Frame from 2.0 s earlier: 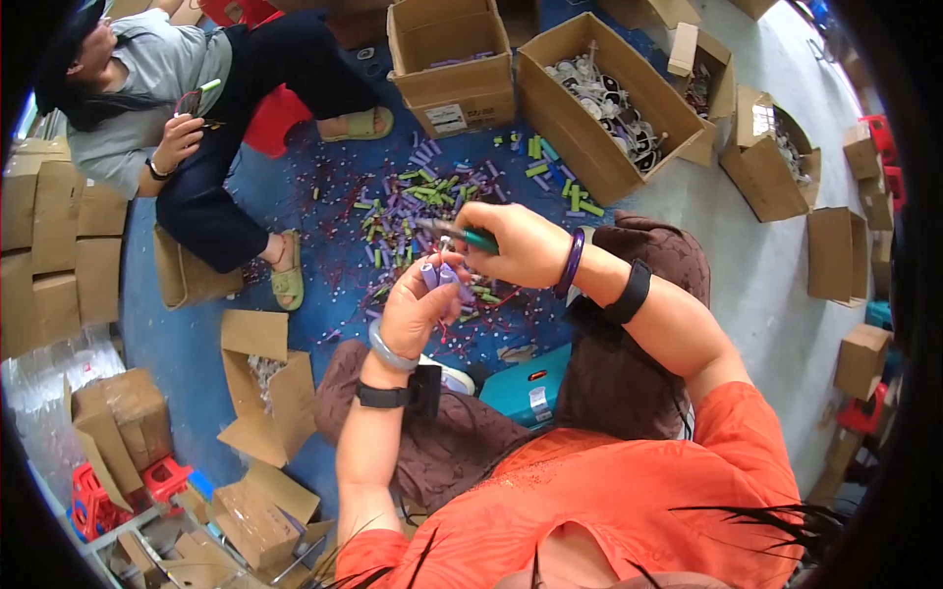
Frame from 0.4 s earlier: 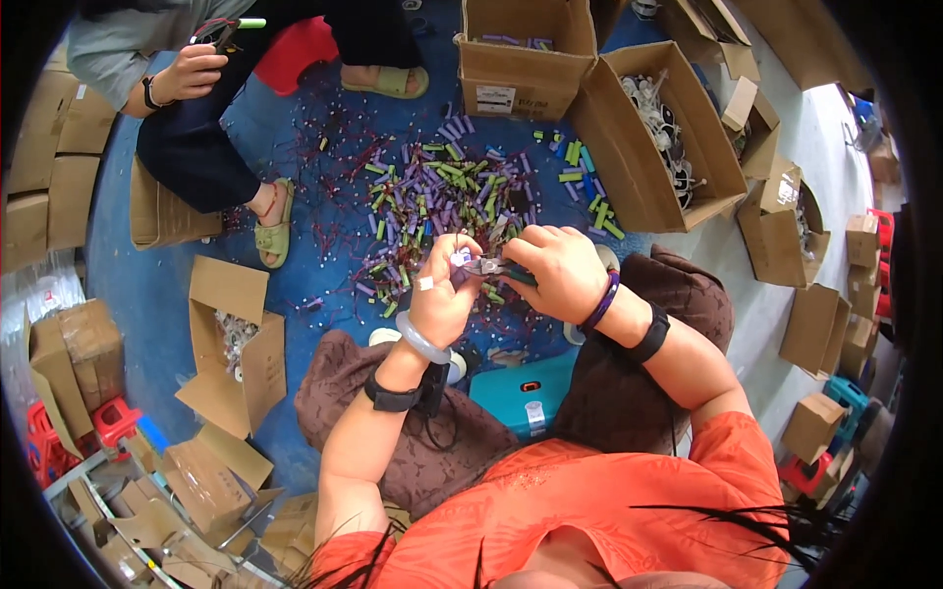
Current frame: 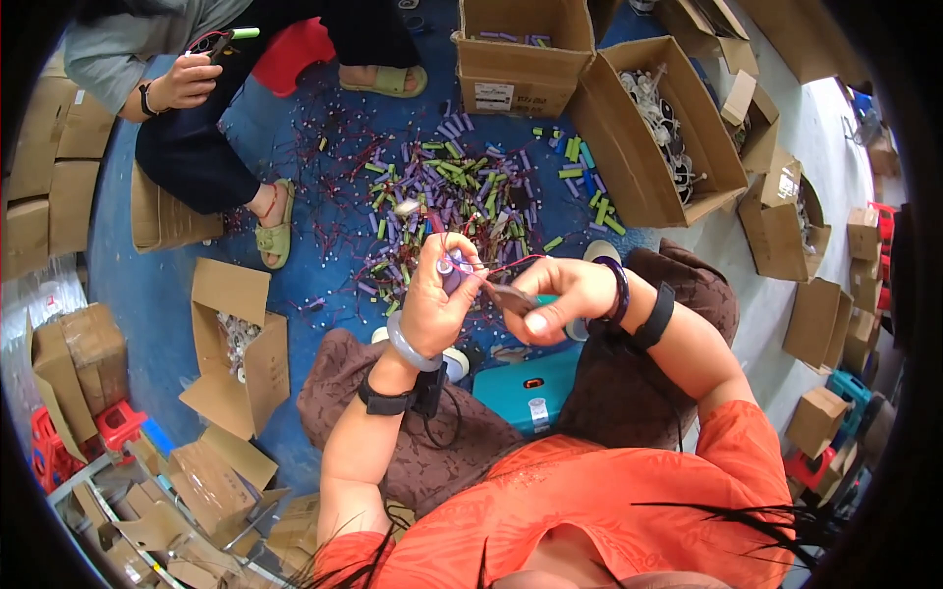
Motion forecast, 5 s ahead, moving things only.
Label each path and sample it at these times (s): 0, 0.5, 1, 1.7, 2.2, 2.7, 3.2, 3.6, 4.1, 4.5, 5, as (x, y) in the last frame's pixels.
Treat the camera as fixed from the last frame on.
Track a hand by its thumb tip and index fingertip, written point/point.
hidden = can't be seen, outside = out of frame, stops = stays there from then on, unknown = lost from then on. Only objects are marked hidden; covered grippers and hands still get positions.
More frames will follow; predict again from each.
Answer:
green-handled cutting pliers: (519, 300) (556, 231) (514, 273) (496, 259) (500, 195) (518, 245) (513, 253) (506, 263) (532, 274) (532, 225) (486, 251)
bunch of purple batteries: (454, 269) (450, 274) (473, 279) (459, 276) (463, 281) (460, 279) (452, 274) (447, 279) (434, 285) (431, 272) (454, 259)
left hand: (484, 275)/(470, 252) (490, 276)/(465, 235) (494, 280)/(480, 221) (488, 278)/(454, 216) (485, 269)/(467, 237) (472, 276)/(466, 253) (472, 273)/(462, 249) (470, 274)/(460, 252) (461, 285)/(452, 260) (405, 245)/(431, 233) (405, 246)/(448, 227)
right hand: (529, 333)/(525, 342) (563, 250)/(561, 226) (523, 290)/(515, 259) (512, 265)/(506, 249) (500, 227)/(498, 209) (529, 251)/(511, 219) (527, 258)/(502, 228) (516, 274)/(502, 248) (534, 308)/(503, 321) (533, 244)/(540, 227) (474, 275)/(474, 249)

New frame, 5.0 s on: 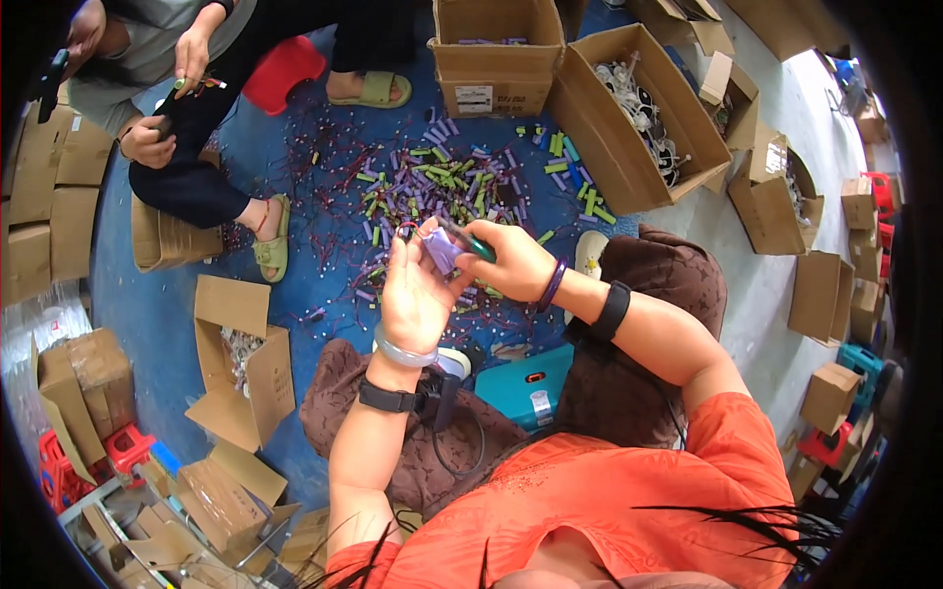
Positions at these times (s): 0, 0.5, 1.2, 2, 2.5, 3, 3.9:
green-handled cutting pliers: (471, 241) (491, 198) (479, 233) (487, 242) (464, 248) (444, 259) hidden
bunch of purple batteries: (441, 250) (417, 257) (433, 250) (462, 260) (450, 257) hidden hidden
left hand: (391, 239)/(433, 220) (431, 256)/(429, 236) (451, 249)/(441, 229) (445, 272)/(442, 231) (439, 262)/(431, 247) (462, 271)/(468, 239) (504, 232)/(511, 222)
right hand: (460, 265)/(460, 240) (480, 218)/(485, 208) (462, 257)/(467, 250) (459, 251)/(454, 248) (450, 270)/(444, 253) (448, 274)/(441, 253) (424, 281)/(424, 268)

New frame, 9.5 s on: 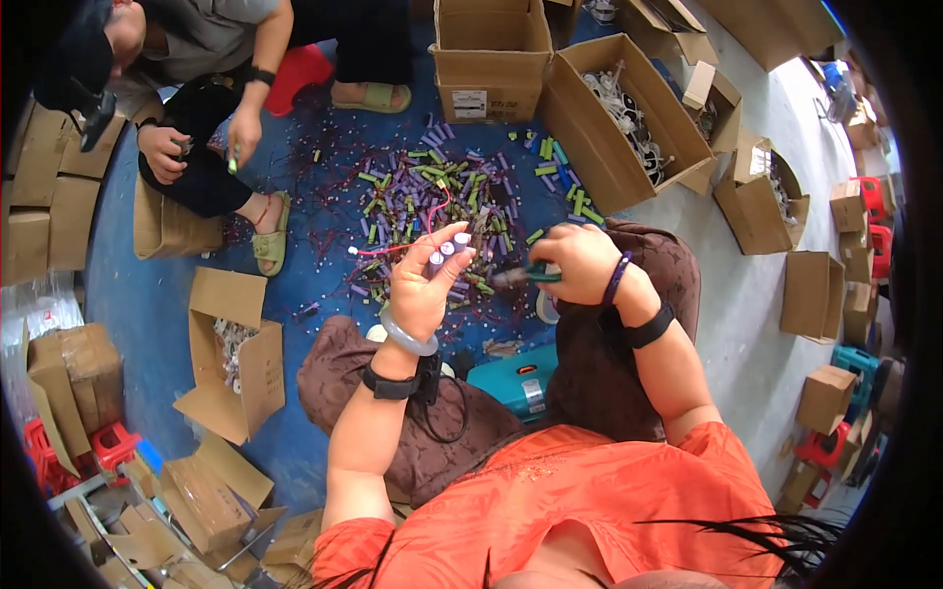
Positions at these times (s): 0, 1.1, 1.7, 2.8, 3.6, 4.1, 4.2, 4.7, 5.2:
green-handled cutting pliers: (528, 274) (516, 265) (523, 252) (578, 248) (501, 264) (512, 268) (508, 266) (524, 262) (495, 271)
bunch of purple batteries: (446, 252) (465, 265) (463, 262) (485, 280) (465, 259) (485, 265) (480, 263) (479, 259) (451, 240)
left hand: (464, 256)/(461, 229) (481, 273)/(488, 247) (479, 269)/(473, 241) (491, 291)/(496, 274) (478, 269)/(479, 238) (487, 275)/(497, 240) (483, 275)/(494, 237) (484, 263)/(486, 242) (462, 246)/(458, 215)
right hand: (551, 285)/(541, 262) (512, 285)/(511, 276) (542, 265)/(525, 231) (566, 282)/(546, 279) (521, 276)/(510, 245) (526, 278)/(522, 260) (522, 277)/(521, 261) (510, 288)/(514, 283) (504, 285)/(492, 256)

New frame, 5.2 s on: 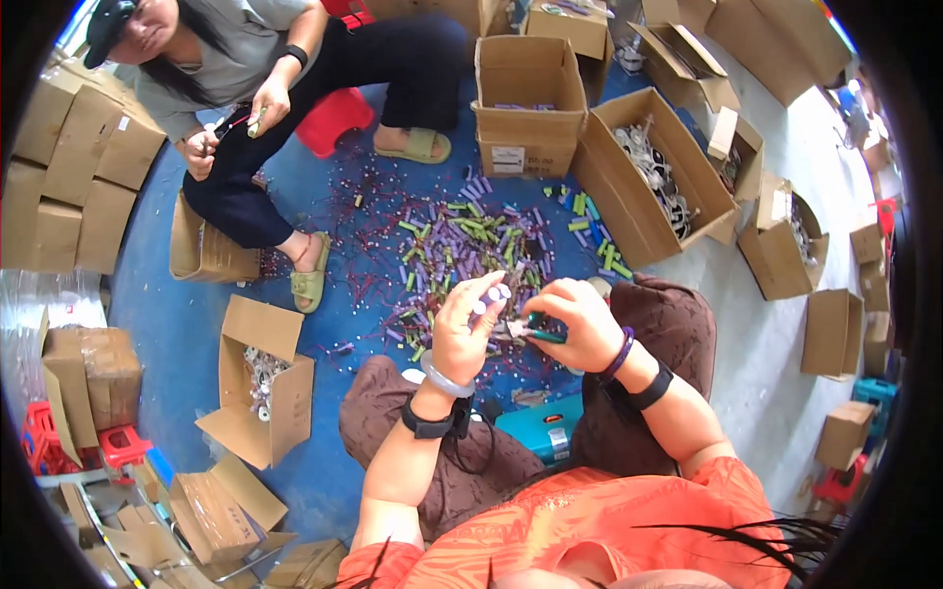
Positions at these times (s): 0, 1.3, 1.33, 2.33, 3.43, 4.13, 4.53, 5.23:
green-handled cutting pliers: (530, 328) (534, 353) (532, 347) (521, 318) (536, 319) (588, 249) (640, 184) (559, 249)
bunch of purple batteries: (491, 299) (490, 306) (491, 306) (490, 298) (482, 293) (489, 233) (503, 90) hidden
left hand: (501, 304)/(498, 276) (500, 310)/(500, 280) (500, 308)/(499, 279) (485, 304)/(490, 268) (491, 291)/(483, 261) (483, 205)/(495, 204) (468, 141)/(474, 138) (499, 260)/(499, 249)
right hand: (538, 341)/(528, 315) (550, 369)/(533, 346) (547, 357)/(533, 330) (531, 335)/(529, 306) (543, 334)/(538, 304) (560, 273)/(554, 252) (622, 213)/(606, 197) (554, 258)/(552, 252)

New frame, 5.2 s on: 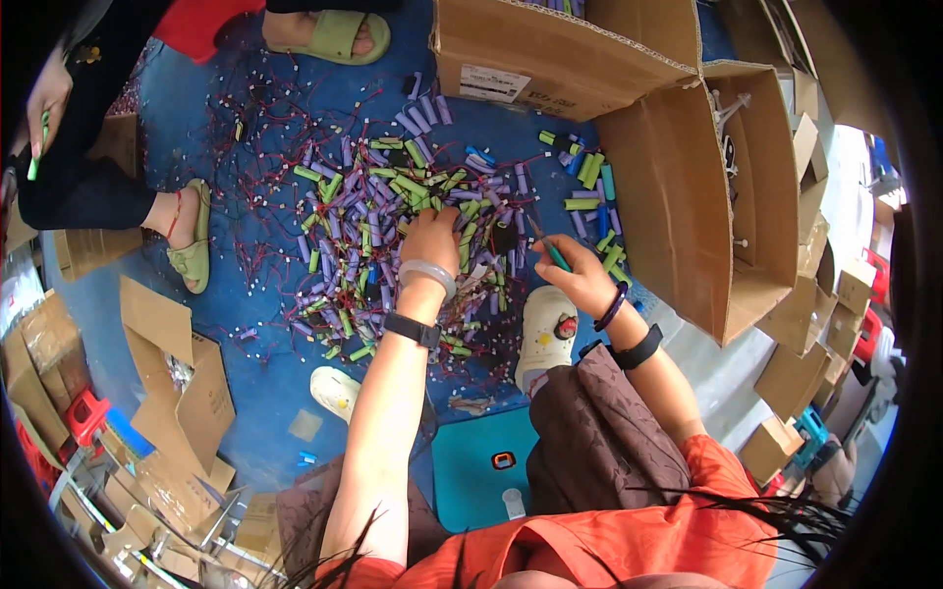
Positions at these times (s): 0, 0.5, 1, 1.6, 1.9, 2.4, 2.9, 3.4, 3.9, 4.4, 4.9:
green-handled cutting pliers: (550, 249) (547, 304) (553, 302) (546, 293) (505, 337) (510, 319) (509, 315) (499, 359) (494, 350) stops
purple battery with red wire: hidden (519, 303) (532, 314) (527, 311) (499, 346) (499, 349) (486, 350) (446, 364) (451, 356) (455, 354) (462, 358)
left hand: (451, 234)/(453, 214) (513, 314)/(508, 282) (522, 307)/(523, 289) (493, 345)/(503, 321) (488, 364)/(482, 341) (504, 365)/(487, 327) (495, 351)/(486, 331) (459, 360)/(446, 350) (458, 357)/(447, 342) (466, 352)/(452, 338) (469, 357)/(460, 341)
right hand: (538, 268)/(537, 247) (552, 305)/(543, 274) (540, 331)/(536, 302) (528, 329)/(525, 302) (510, 363)/(501, 336) (508, 361)/(495, 338) (497, 357)/(495, 331) (509, 375)/(504, 350) (513, 357)/(501, 334) (515, 345)/(506, 321) (514, 353)/(508, 334)

